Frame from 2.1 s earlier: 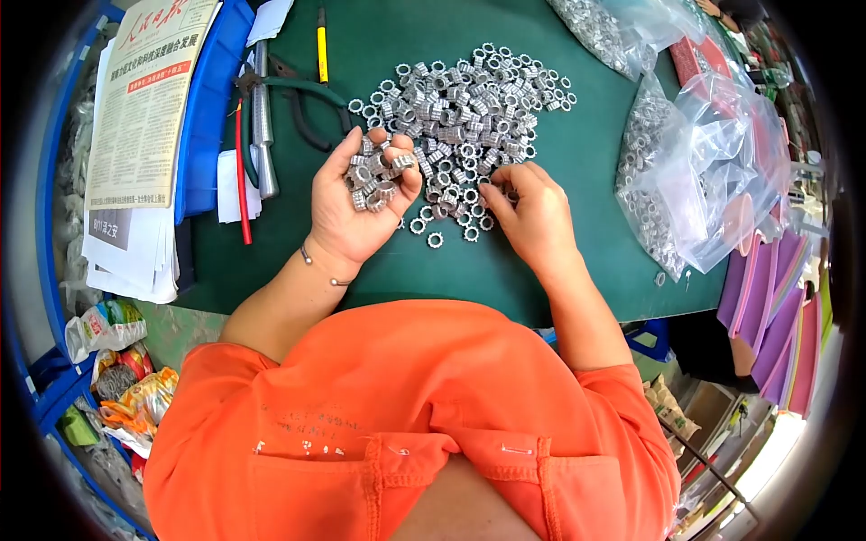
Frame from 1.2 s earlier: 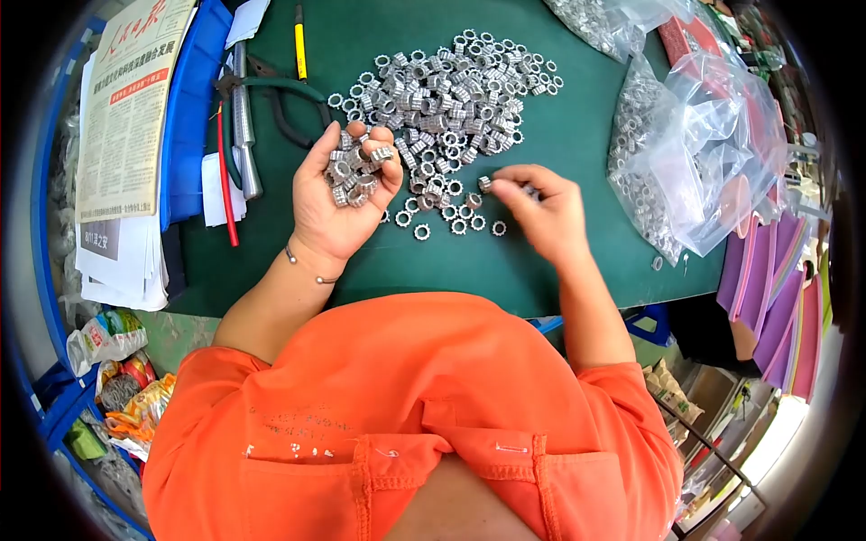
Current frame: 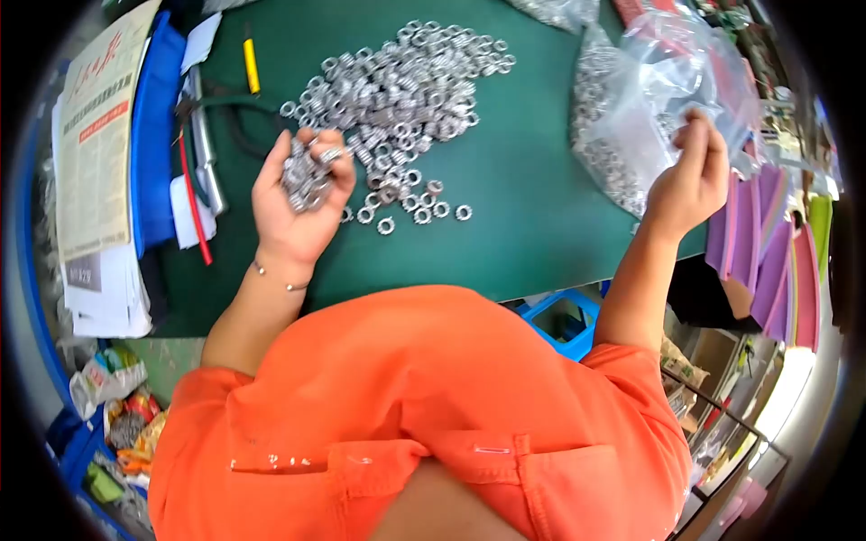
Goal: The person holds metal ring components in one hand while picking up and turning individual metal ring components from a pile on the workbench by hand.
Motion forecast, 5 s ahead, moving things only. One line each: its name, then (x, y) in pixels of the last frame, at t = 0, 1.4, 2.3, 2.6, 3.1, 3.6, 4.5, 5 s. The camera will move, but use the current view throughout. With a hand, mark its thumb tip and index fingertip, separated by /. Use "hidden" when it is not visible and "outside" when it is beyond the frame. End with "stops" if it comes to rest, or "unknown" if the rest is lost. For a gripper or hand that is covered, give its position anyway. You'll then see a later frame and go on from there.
small bunch of metal rings: hidden (480, 216) (471, 204) (491, 197) (462, 175) (450, 183) (469, 187) (430, 190)
right hand: (686, 120)/(681, 111) (462, 229)/(460, 213) (448, 215)/(456, 198) (484, 179)/(481, 171) (463, 173)/(458, 167) (425, 193)/(420, 169) (442, 180)/(441, 173) (402, 195)/(401, 183)

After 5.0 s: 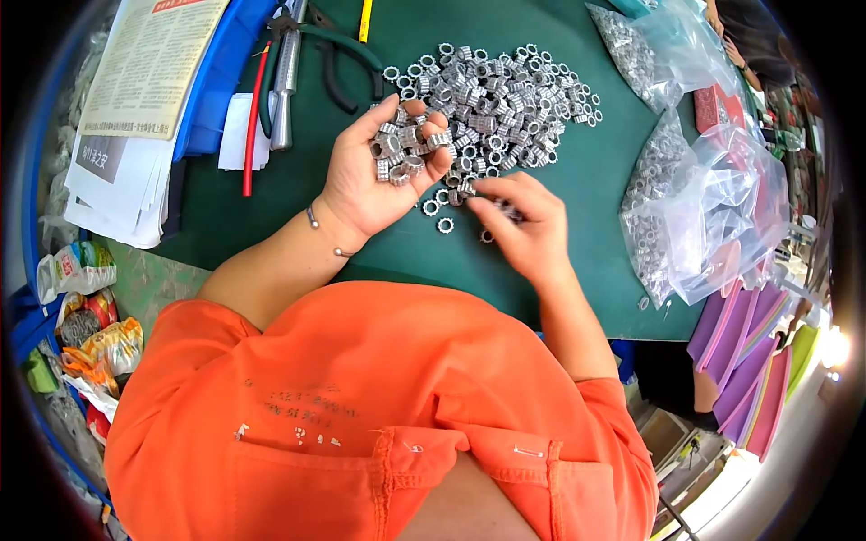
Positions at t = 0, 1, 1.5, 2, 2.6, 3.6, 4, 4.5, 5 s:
handful of metal rings: (402, 147) (443, 170) (412, 176) (378, 164) (381, 169) (369, 178) (368, 174) (363, 174) (359, 176)
small bunch of metal rings: hidden hidden hidden hidden (530, 206) (516, 209) (511, 210) (527, 217) (511, 221)
left hand: (394, 99)/(413, 107) (438, 119)/(458, 132) (414, 124)/(439, 118) (379, 114)/(413, 103) (387, 120)/(408, 120) (374, 127)/(391, 130) (373, 124)/(391, 125) (366, 124)/(384, 126) (363, 126)/(382, 126)
right hand: (480, 204)/(484, 192) (630, 198)/(642, 183) (549, 201)/(552, 177) (494, 204)/(497, 188) (503, 196)/(519, 189) (461, 192)/(464, 177) (499, 182)/(492, 178) (531, 195)/(519, 190) (515, 222)/(514, 205)

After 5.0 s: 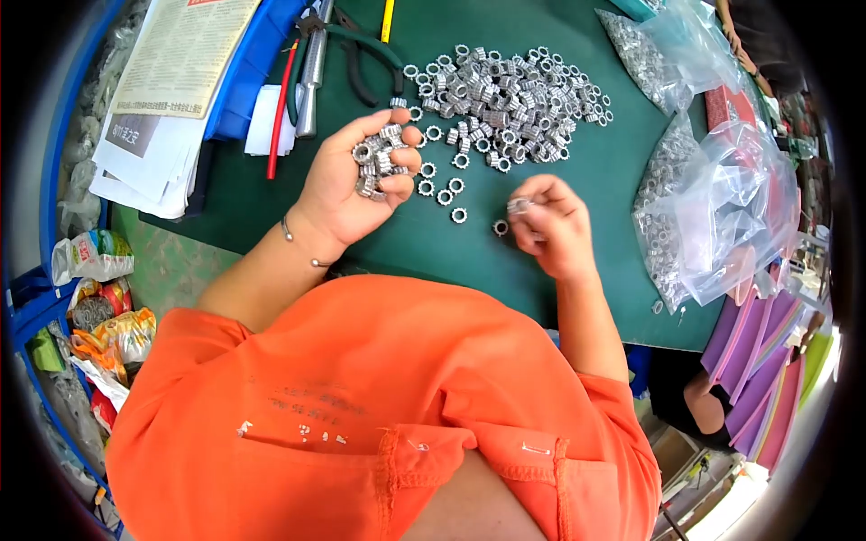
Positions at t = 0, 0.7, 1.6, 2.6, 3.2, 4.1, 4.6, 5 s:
handful of metal rings: (377, 160) (365, 157) (360, 158) (346, 162) (362, 163) stops
small bunch of metal rings: (522, 208) (486, 226) (516, 225) (497, 199) hidden hidden hidden hidden
ribbed metal ring: hidden hidden hidden hidden hidden hidden (469, 157) (489, 165)
left hand: (383, 114)/(400, 115) (368, 111)/(386, 108) (366, 112)/(384, 110) (349, 117)/(364, 115) (365, 118)/(382, 117) (371, 113)/(387, 112) unknown
right hand: (526, 209)/(525, 193) (462, 223)/(470, 208) (481, 234)/(500, 203) (469, 205)/(470, 188) (469, 175)/(469, 165) (578, 138)/(586, 132) (481, 163)/(483, 157) (499, 168)/(493, 146)

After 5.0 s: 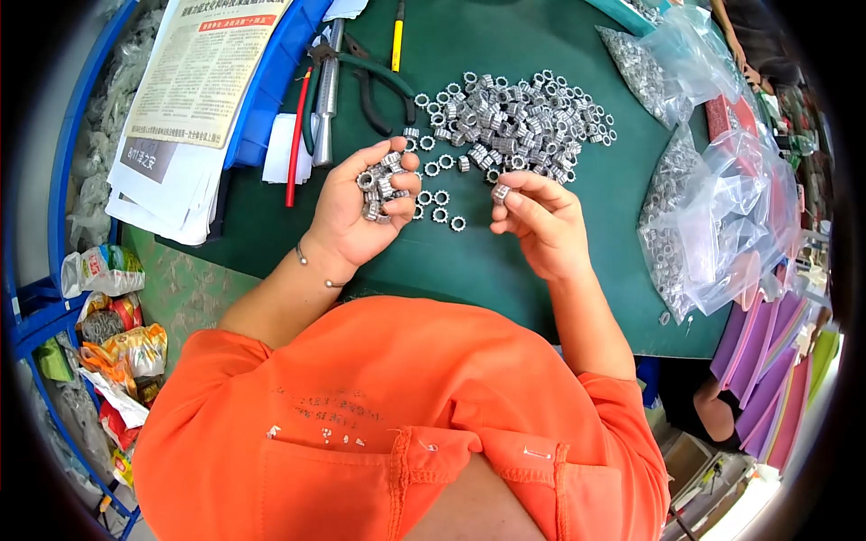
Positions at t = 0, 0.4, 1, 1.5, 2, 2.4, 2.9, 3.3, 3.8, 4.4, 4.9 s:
handful of metal rings: (383, 188) (381, 187) (364, 184) (350, 184) (343, 185) (362, 186) (369, 188) (370, 189) (359, 191) (362, 189) (354, 186)
small bunch of metal rings: hidden hidden hidden hidden (493, 194) (479, 209) (505, 219) (527, 227) (506, 226) (524, 239) (463, 240)
right hand: (509, 196)/(503, 174) (514, 199)/(506, 187) (471, 171)/(472, 166) (466, 161)/(461, 162) (467, 172)/(460, 178) (457, 210)/(457, 197) (529, 206)/(529, 198) (525, 230)/(523, 216) (481, 234)/(480, 218) (541, 221)/(520, 223) (441, 235)/(447, 213)

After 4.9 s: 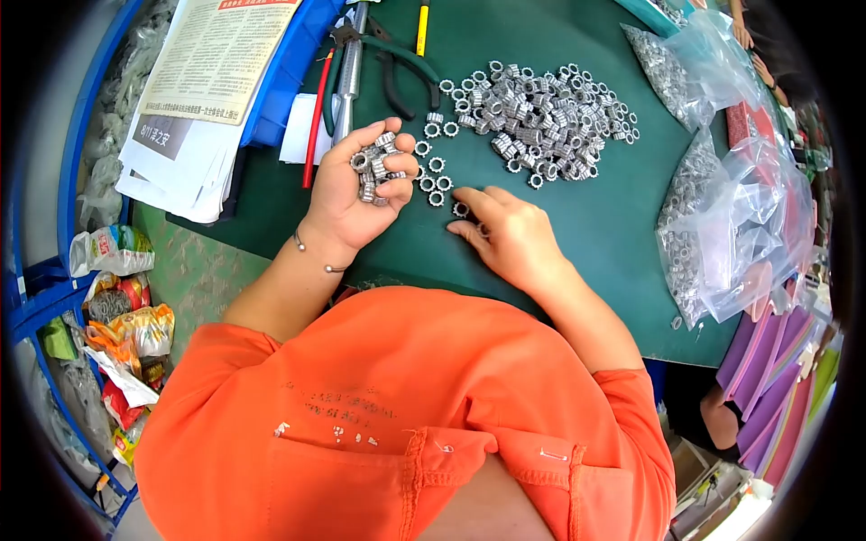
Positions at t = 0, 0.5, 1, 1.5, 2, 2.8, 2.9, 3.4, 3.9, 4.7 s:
handful of metal rings: (375, 169) (370, 168) (365, 166) (363, 165) (420, 176) (457, 195) (460, 196) (457, 195) (457, 202) (450, 197)
small bunch of metal rings: (483, 230) (522, 206) (498, 193) (549, 200) hidden hidden hidden hidden hidden hidden
left hand: (377, 124)/(392, 123) (371, 124)/(386, 123) (366, 125)/(379, 122) (363, 123)/(378, 120) (409, 129)/(456, 115) (455, 142)/(506, 144) (457, 143)/(506, 145) (452, 141)/(506, 144) (458, 142)/(512, 151) (446, 140)/(505, 147)
right hand: (461, 223)/(468, 201) (488, 206)/(483, 201) (487, 174)/(486, 174) (562, 174)/(542, 167) (762, 207)/(760, 206) (501, 190)/(507, 174) (502, 191)/(507, 176) (540, 187)/(535, 174) (546, 173)/(541, 161) (529, 206)/(530, 191)

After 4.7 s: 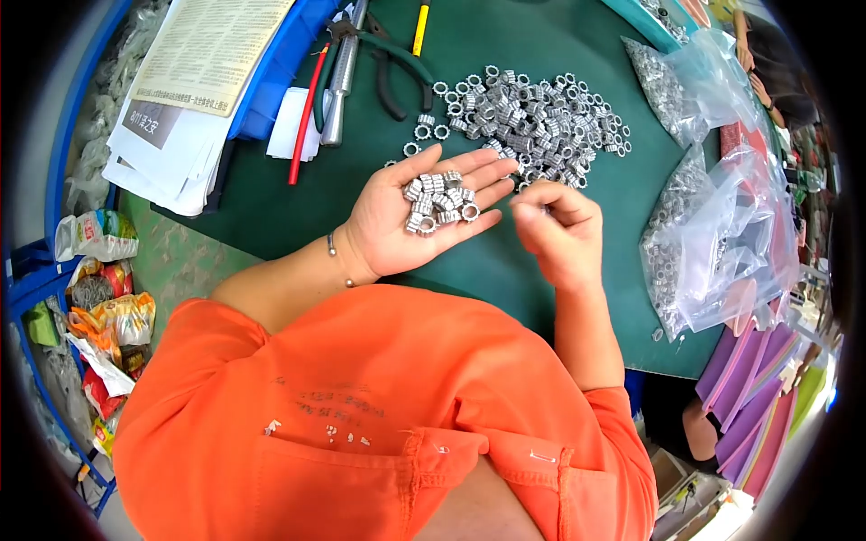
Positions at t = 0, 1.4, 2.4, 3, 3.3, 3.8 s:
small bunch of metal rings: (544, 210) (527, 202) (504, 220) (535, 208) (547, 205) (515, 204)
left hand: (437, 143)/(496, 153) (442, 143)/(498, 152) (448, 146)/(502, 155) (449, 145)/(506, 154) (452, 145)/(511, 161) (458, 149)/(515, 166)
right hand: (517, 215)/(518, 200) (503, 203)/(503, 193) (469, 213)/(478, 190) (515, 208)/(505, 189) (515, 201)/(507, 184) (495, 195)/(493, 177)

